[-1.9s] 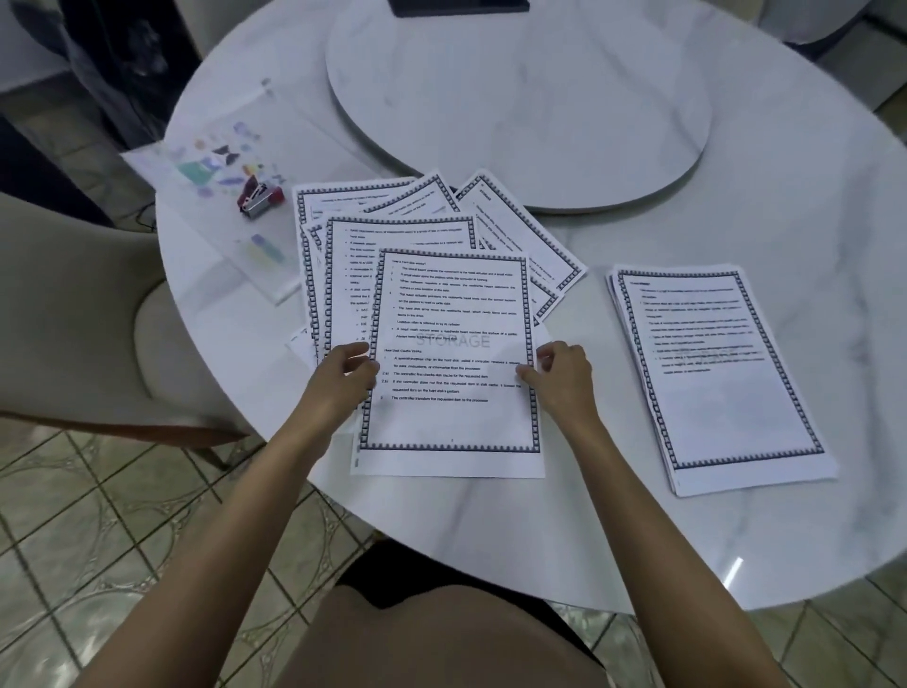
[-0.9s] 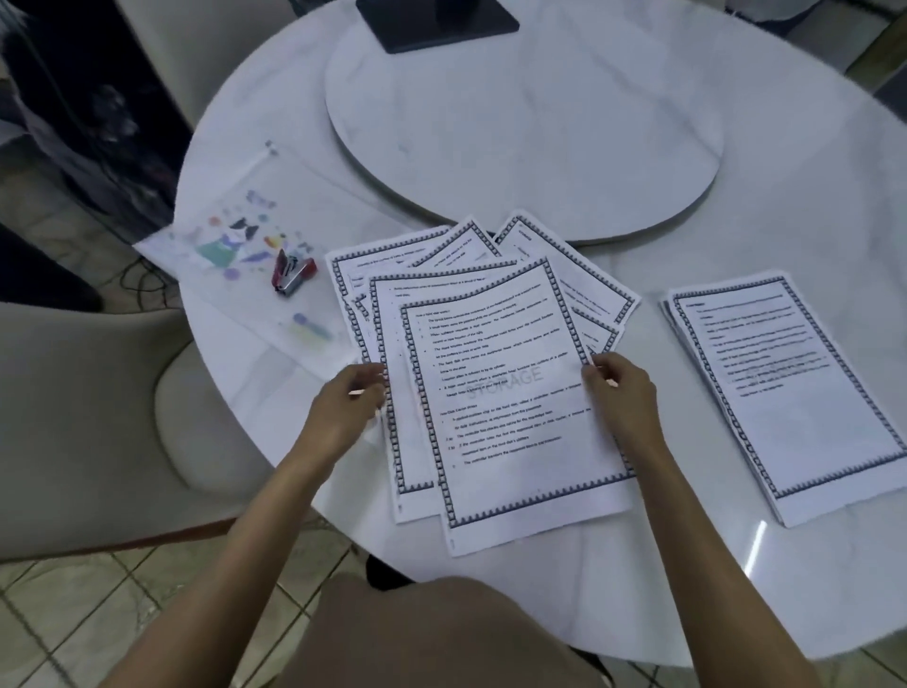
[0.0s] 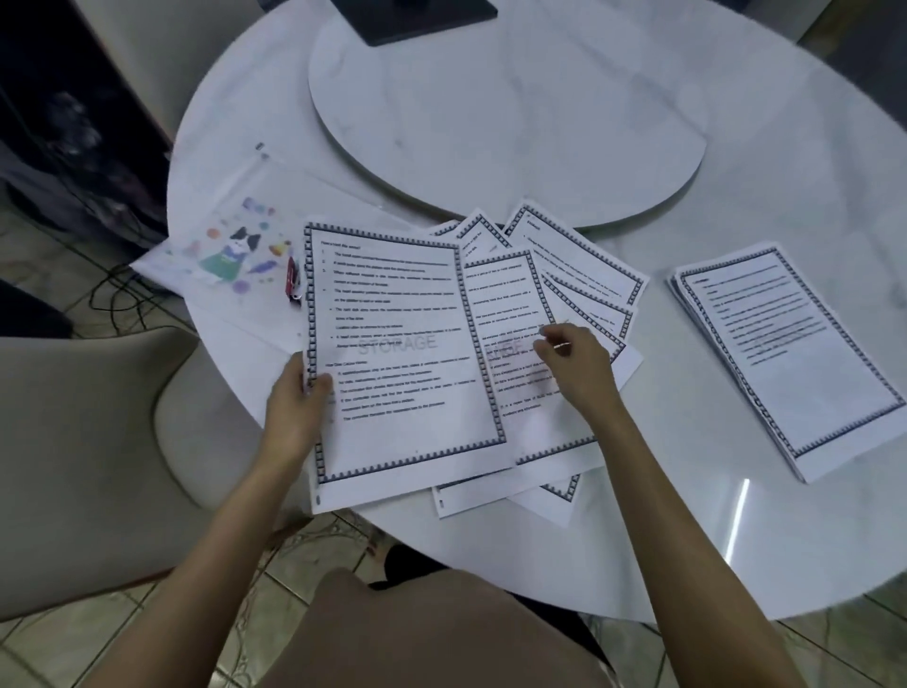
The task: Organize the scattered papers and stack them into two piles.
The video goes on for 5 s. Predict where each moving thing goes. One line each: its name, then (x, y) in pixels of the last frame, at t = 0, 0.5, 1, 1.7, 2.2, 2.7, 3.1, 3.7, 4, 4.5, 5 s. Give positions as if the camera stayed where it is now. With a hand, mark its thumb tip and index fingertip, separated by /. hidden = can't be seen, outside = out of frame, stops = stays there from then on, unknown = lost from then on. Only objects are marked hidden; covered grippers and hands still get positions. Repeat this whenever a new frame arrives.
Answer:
bordered sheets with numbered text: (397, 357) (352, 359) (367, 356) (477, 359) (527, 375) (690, 316) (737, 310) (705, 311) (582, 335) (507, 345) (385, 354)
left hand: (322, 372)/(325, 345) (272, 374)/(276, 352) (289, 375)/(291, 351) (398, 368)/(406, 352) (463, 369)/(458, 345) (440, 358)/(443, 347) (445, 361)/(436, 351) (452, 381)/(444, 371) (474, 364)/(481, 363) (429, 374)/(428, 364) (326, 385)/(317, 369)
right hand: (537, 338)/(541, 327) (538, 366)/(576, 338) (589, 342)/(584, 343) (593, 351)/(580, 344) (582, 364)/(575, 344) (752, 331)/(751, 316) (798, 333)/(800, 321) (759, 334)/(752, 321) (644, 344)/(633, 329) (570, 337)/(561, 318) (599, 314)/(602, 299)

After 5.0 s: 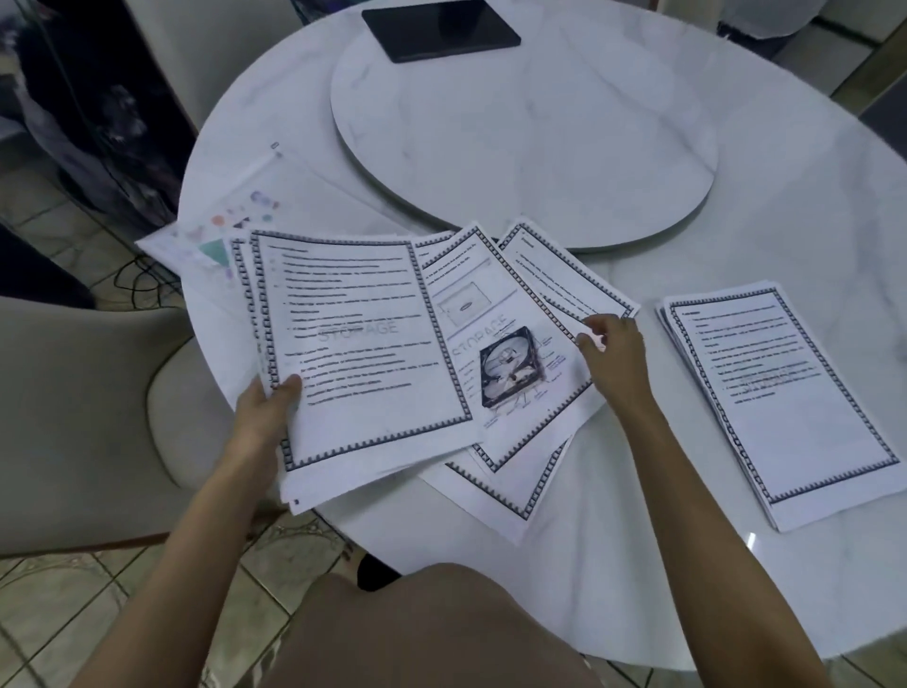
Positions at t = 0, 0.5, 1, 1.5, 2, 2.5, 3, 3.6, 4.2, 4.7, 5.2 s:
bordered sheets with numbered text: (360, 350) (312, 327) (315, 325) (317, 338) (295, 350) (290, 360) (295, 352) (285, 344) (271, 342) (272, 342) (256, 330)
sheet with hard disk picture: (485, 342) (487, 342) (535, 314) (641, 333) (634, 337) stops
sheet with printed table: (439, 342) (439, 342) (439, 342) (439, 342) (439, 342) (440, 341) (444, 341) (613, 353) (634, 362) stops
text sheet with two-column list: (503, 399) (503, 399) (503, 399) (503, 399) (503, 399) (503, 399) (503, 399) (503, 399) (503, 399) (495, 397) (477, 389)
left hand: (296, 373)/(293, 357) (243, 349)/(243, 332) (251, 350)/(247, 332) (251, 364)/(248, 349) (225, 378)/(222, 363) (217, 389)/(219, 372) (224, 381)/(226, 366) (215, 371)/(218, 352) (196, 368)/(196, 348) (197, 366)/(199, 349) (178, 356)/(181, 337)
right hand: (580, 334)/(586, 320) (535, 349)/(571, 322) (625, 327)/(625, 319) (737, 350)/(740, 347) (585, 328)/(591, 314) (492, 348)/(528, 324) (528, 324)/(524, 316) (706, 344)/(707, 332) (689, 349)/(696, 335) (500, 345)/(508, 327) (454, 361)/(463, 328)

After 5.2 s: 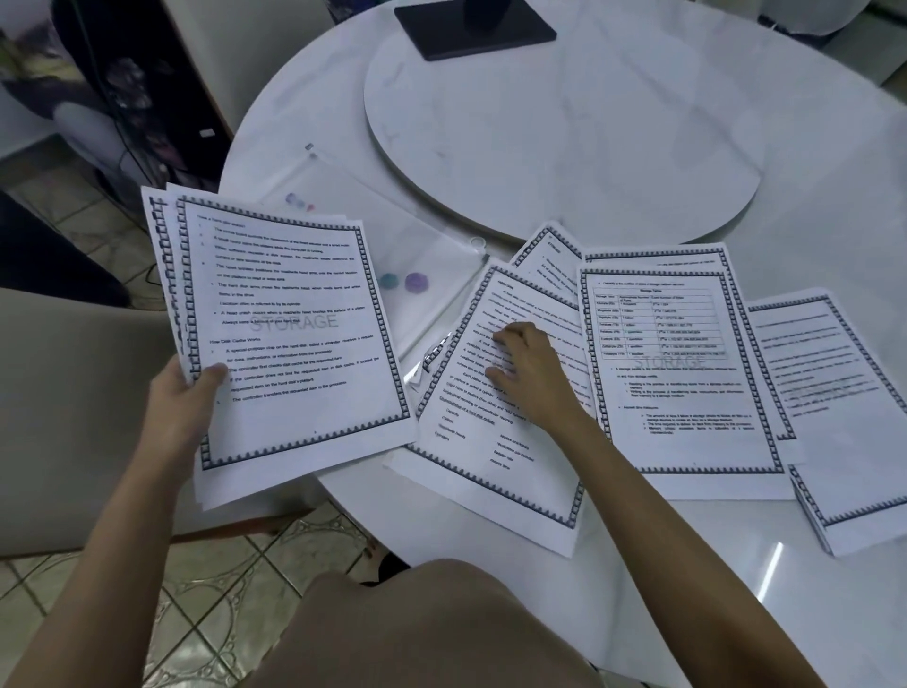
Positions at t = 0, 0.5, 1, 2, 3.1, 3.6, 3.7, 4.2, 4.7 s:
bordered sheets with numbered text: (293, 335) (300, 338) (318, 335) (325, 346) (323, 346) (326, 350) (324, 352) (325, 336) (345, 347)
sheet with printed table: (675, 372) (675, 372) (685, 373) (714, 386) stops
text sheet with two-column list: (510, 396) (509, 388) (510, 388) (503, 388) (686, 363) (689, 381) (684, 381) (670, 385) (673, 372)
left hand: (219, 360)/(222, 341) (229, 362)/(231, 343) (247, 356)/(250, 338) (254, 368)/(258, 346) (254, 369)/(255, 351) (255, 377)/(255, 356) (255, 379)/(254, 359) (256, 363)/(258, 341) (278, 373)/(280, 358)
right hand: (488, 367)/(497, 334) (511, 357)/(512, 327) (612, 377)/(622, 359) (588, 394)/(590, 384) (776, 353)/(770, 357) (778, 385)/(797, 376) (765, 389)/(785, 382) (747, 406)/(775, 388) (778, 363)/(773, 358)

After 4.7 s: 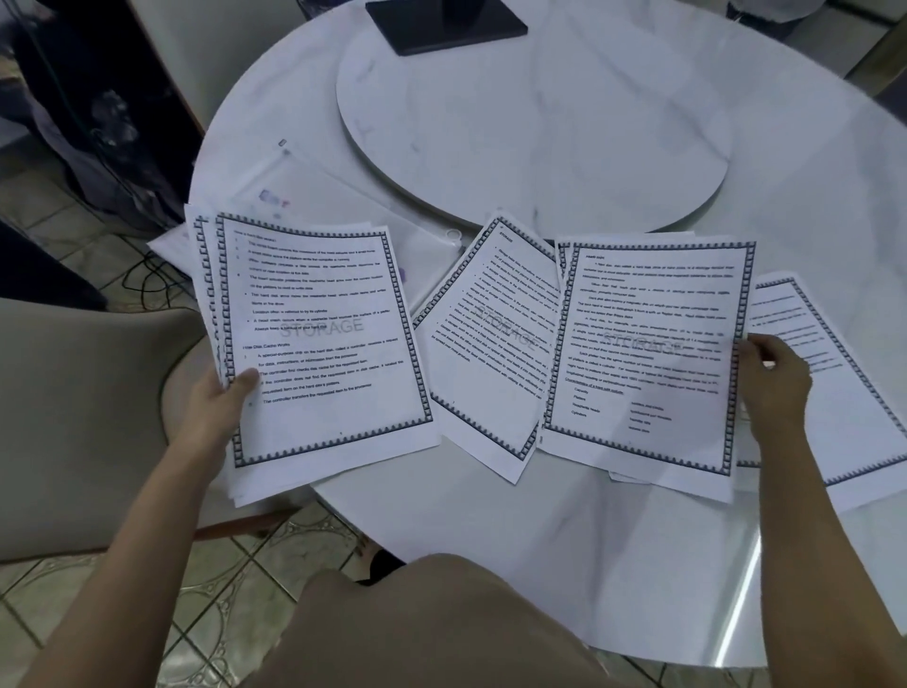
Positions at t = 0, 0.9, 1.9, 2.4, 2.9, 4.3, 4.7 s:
bordered sheets with numbered text: (322, 340) (373, 353) hidden hidden (299, 272) (322, 260) (362, 291)
sheet with printed table: (685, 367) (685, 367) (682, 365) (680, 366) (738, 304) (507, 308) (457, 348)
text sheet with two-column list: (646, 355) (549, 330) (353, 387) stops
left hand: (254, 367)/(256, 354) (311, 375)/(299, 348) unknown
right hand: (744, 342)/(740, 338) (637, 310)/(633, 304) (677, 348)/(697, 337) (734, 385)/(766, 379) (813, 324)/(810, 328) (580, 319)/(573, 325) (593, 327)/(593, 321)

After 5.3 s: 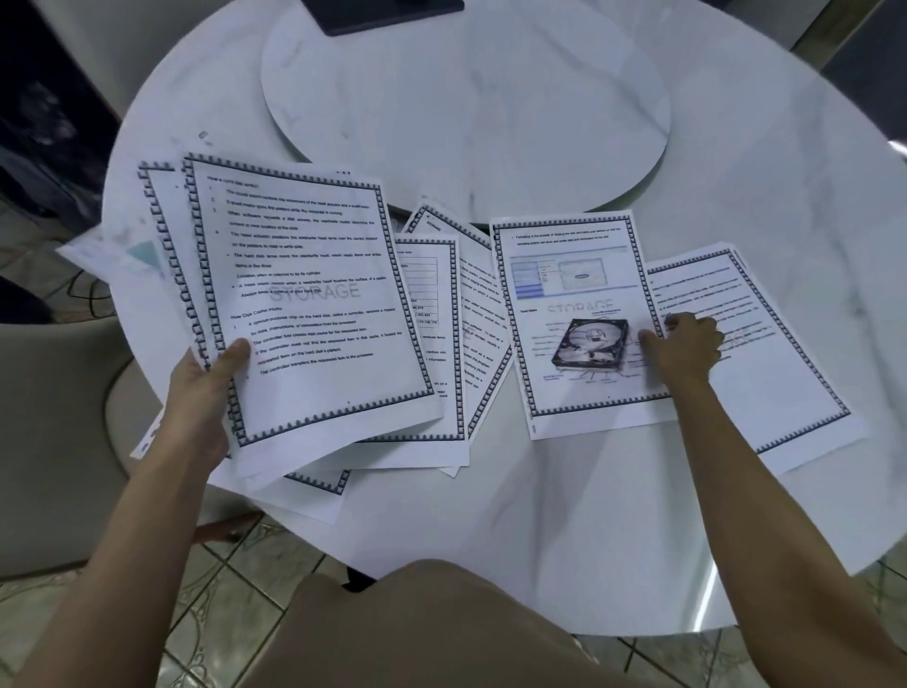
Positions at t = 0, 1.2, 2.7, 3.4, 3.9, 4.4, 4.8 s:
bordered sheets with numbered text: (315, 306) (343, 344) hidden hidden hidden hidden hidden
sheet with hard disk picture: (582, 316) (473, 276) (212, 295) (172, 302) (170, 300) (193, 302) (231, 317)
sheet with printed table: (387, 342) hidden (376, 336) (482, 341) (534, 349) (492, 349) (492, 349)
text sheet with two-column list: (276, 393) (276, 393) (276, 393) (276, 393) (276, 393) (276, 393) (295, 360)
left hand: (242, 334)/(235, 315) (279, 353)/(286, 348) (131, 308)/(140, 302) (89, 329)/(98, 318) (90, 327)/(98, 314) (111, 325)/(121, 315) (152, 331)/(159, 322)
right hand: (644, 334)/(672, 323) (551, 306)/(552, 297) (455, 332)/(473, 320) (563, 330)/(567, 313) (592, 341)/(600, 323) (433, 329)/(447, 331) (421, 337)/(445, 321)

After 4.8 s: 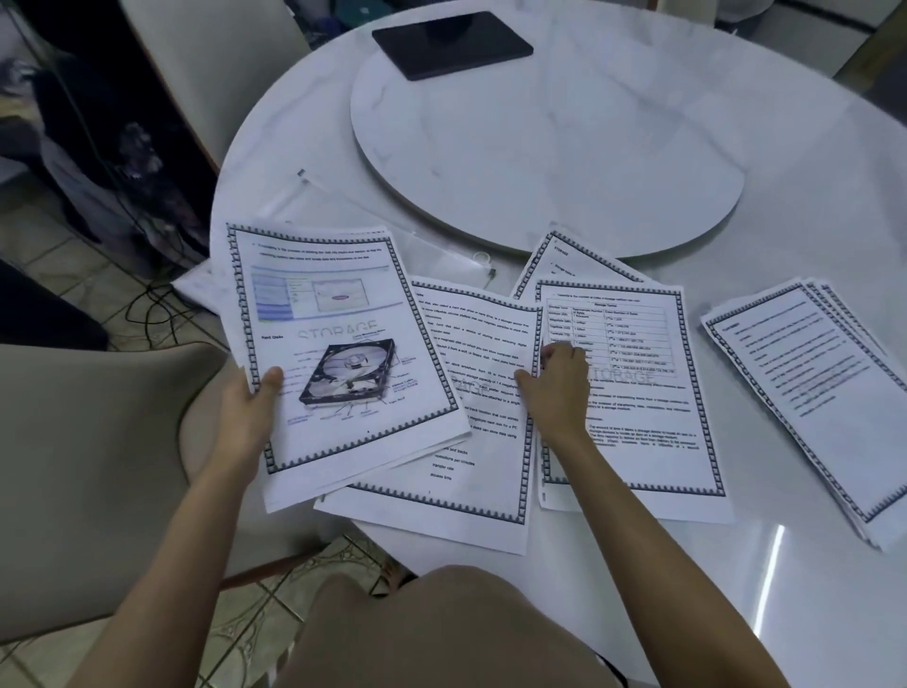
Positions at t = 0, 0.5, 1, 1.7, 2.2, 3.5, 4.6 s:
sheet with hard disk picture: (342, 349) (372, 358) (397, 360) (418, 361) (411, 362) hidden hidden
sheet with printed table: (622, 389) (622, 389) (622, 389) (622, 389) (622, 389) (632, 386) (685, 329)
text sheet with two-column list: (456, 399) (543, 337) (631, 286) (527, 227) (471, 345) (458, 382) (500, 399)
left hand: (278, 364)/(277, 353) (307, 372)/(307, 360) (331, 366)/(334, 353) (352, 363)/(354, 352) (350, 359)/(361, 353) (369, 376)/(375, 370) (406, 394)/(406, 385)
right hand: (523, 371)/(545, 354) (646, 281)/(652, 275) (723, 239)/(716, 231) (612, 148)/(593, 152) (547, 288)/(544, 291) (672, 399)/(733, 388) (769, 324)/(757, 325)

